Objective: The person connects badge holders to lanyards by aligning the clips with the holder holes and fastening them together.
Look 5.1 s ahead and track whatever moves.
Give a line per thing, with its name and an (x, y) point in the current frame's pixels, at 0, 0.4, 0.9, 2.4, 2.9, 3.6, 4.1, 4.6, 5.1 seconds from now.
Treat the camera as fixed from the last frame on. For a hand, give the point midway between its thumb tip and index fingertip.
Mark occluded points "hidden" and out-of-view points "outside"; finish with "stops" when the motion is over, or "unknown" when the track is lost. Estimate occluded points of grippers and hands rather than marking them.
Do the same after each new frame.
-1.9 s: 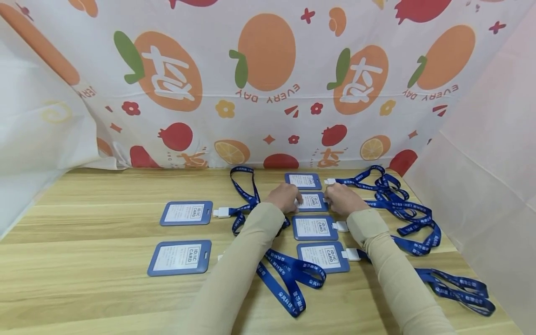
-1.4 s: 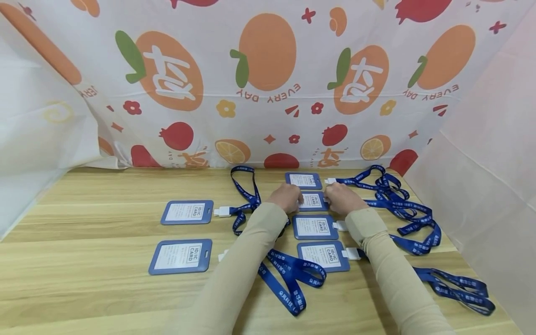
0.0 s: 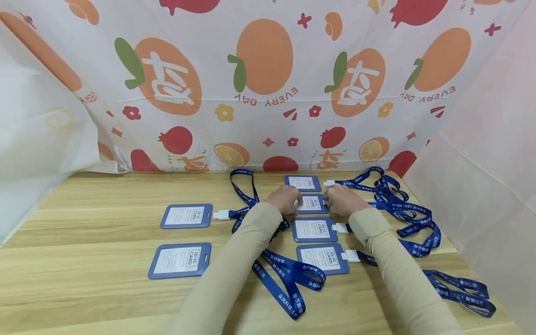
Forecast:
left hand: (286, 209) (289, 202) (283, 193) (283, 181) (286, 181) (287, 187) (285, 186) (283, 189) (283, 192)
right hand: (312, 203) (313, 200) (316, 192) (323, 186) (321, 184) (319, 185) stops

